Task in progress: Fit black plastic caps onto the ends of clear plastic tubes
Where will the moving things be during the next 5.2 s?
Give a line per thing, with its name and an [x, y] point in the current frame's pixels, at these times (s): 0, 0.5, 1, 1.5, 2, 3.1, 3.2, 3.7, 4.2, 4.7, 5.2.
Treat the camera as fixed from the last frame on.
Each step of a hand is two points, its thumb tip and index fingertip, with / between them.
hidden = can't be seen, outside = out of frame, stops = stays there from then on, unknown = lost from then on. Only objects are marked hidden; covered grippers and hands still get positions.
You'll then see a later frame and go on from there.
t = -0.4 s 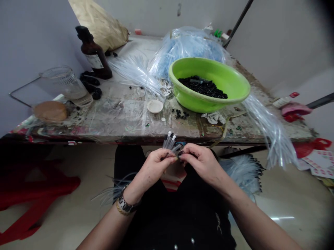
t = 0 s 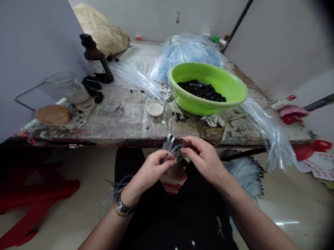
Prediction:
bundle of clear tubes with black caps: [169, 147] [167, 146] [162, 143] [160, 141] [159, 140] [155, 139] [155, 139] [154, 139] [154, 139] [154, 139] [159, 141]
small black plastic cap: hidden hidden hidden [178, 116] [173, 114] [161, 107] [160, 108] [157, 109] [156, 106] [161, 110] [174, 134]
left hand: [176, 162]/[174, 163] [175, 162]/[172, 164] [171, 152]/[169, 161] [167, 149]/[167, 156] [165, 147]/[165, 154] [161, 145]/[163, 152] [161, 145]/[163, 152] [161, 144]/[162, 152] [161, 145]/[162, 153] [161, 145]/[164, 150] [166, 149]/[168, 153]
right hand: [183, 149]/[179, 144] [179, 149]/[178, 153] [185, 129]/[183, 130] [179, 121]/[177, 122] [174, 117]/[176, 117] [161, 108]/[161, 109] [161, 108]/[160, 109] [159, 109]/[158, 111] [156, 105]/[156, 107] [162, 111]/[163, 114] [176, 135]/[177, 139]

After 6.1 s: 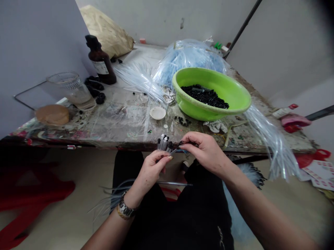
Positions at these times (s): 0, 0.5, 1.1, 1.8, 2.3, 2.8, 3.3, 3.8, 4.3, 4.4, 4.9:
bundle of clear tubes with black caps: [163, 147] [164, 147] [164, 147] [165, 147] [167, 148] [167, 149] [167, 149] [168, 149] [168, 151] [169, 151] [166, 148]
single clear tube with black cap: [170, 183] [170, 183] [170, 183] [170, 183] [170, 183] [170, 183] [170, 183] [170, 183] [170, 183] [170, 183] [171, 191]
left hand: [171, 157]/[171, 161] [171, 158]/[171, 162] [171, 157]/[172, 163] [173, 158]/[172, 163] [174, 158]/[175, 164] [176, 160]/[174, 168] [176, 159]/[174, 166] [175, 160]/[175, 167] [176, 161]/[175, 169] [177, 161]/[175, 168] [173, 158]/[174, 163]
right hand: [181, 145]/[184, 151] [182, 145]/[185, 151] [183, 148]/[185, 153] [183, 150]/[185, 156] [183, 154]/[186, 158] [181, 157]/[183, 163] [186, 153]/[182, 154] [183, 160]/[186, 166] [182, 161]/[184, 167] [182, 161]/[183, 165] [188, 204]/[183, 197]

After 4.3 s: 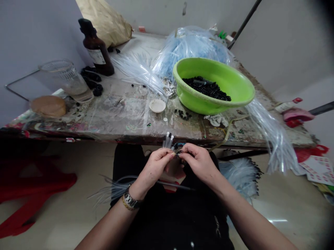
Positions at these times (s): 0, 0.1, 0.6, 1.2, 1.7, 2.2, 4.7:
bundle of clear tubes with black caps: [168, 144] [168, 144] [165, 141] [177, 158] [162, 150] [212, 132] hidden
left hand: [175, 154]/[174, 161] [176, 153]/[174, 161] [172, 151]/[173, 156] [183, 175]/[183, 172] [173, 158]/[172, 141] unknown
right hand: [181, 154]/[183, 159] [181, 154]/[182, 158] [186, 195]/[181, 189] [184, 162]/[188, 162] [172, 173]/[173, 161] [188, 203]/[182, 170] [257, 112]/[259, 104]

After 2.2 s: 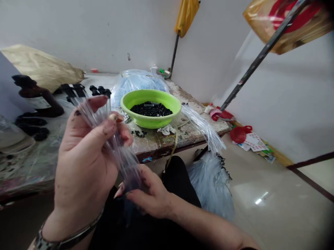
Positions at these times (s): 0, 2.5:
right hand: [123, 201]/[124, 180] [189, 119]/[190, 114]

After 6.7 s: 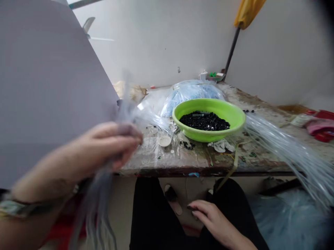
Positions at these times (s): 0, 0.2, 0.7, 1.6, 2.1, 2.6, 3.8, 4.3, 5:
bundle of uncapped clear tubes: [111, 160] [154, 184] [183, 193] [192, 193] [186, 203] [182, 209] [188, 201] stops
left hand: [135, 141]/[137, 141] [170, 189]/[167, 192] [192, 205]/[189, 204] [193, 203]/[196, 197] [181, 196]/[185, 198] [145, 187]/[145, 184] [182, 197]/[183, 203] [184, 199]/[186, 204] [184, 200]/[185, 209]
right hand: [193, 211]/[187, 211] [192, 208]/[185, 201] [191, 189]/[187, 184] [192, 189]/[187, 186] [193, 188]/[189, 188] [197, 186]/[195, 188] [195, 187]/[194, 187] [192, 189]/[191, 189] [193, 189]/[192, 189]

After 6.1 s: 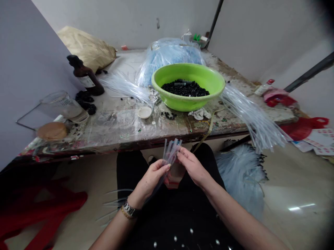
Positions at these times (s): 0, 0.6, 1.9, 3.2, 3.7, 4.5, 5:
bundle of uncapped clear tubes: [167, 160] [169, 162] [161, 165] [161, 141] [147, 137] [137, 136] [135, 138]
left hand: [171, 165]/[169, 170] [170, 168]/[170, 174] [178, 162]/[179, 161] [168, 144]/[166, 151] [155, 138]/[155, 144] [146, 134]/[146, 141] [145, 135]/[143, 141]
right hand: [176, 152]/[171, 148] [172, 158]/[173, 158] [164, 147]/[163, 154] [166, 136]/[163, 134] [180, 117]/[176, 117] [175, 119]/[174, 120] [175, 121]/[174, 124]

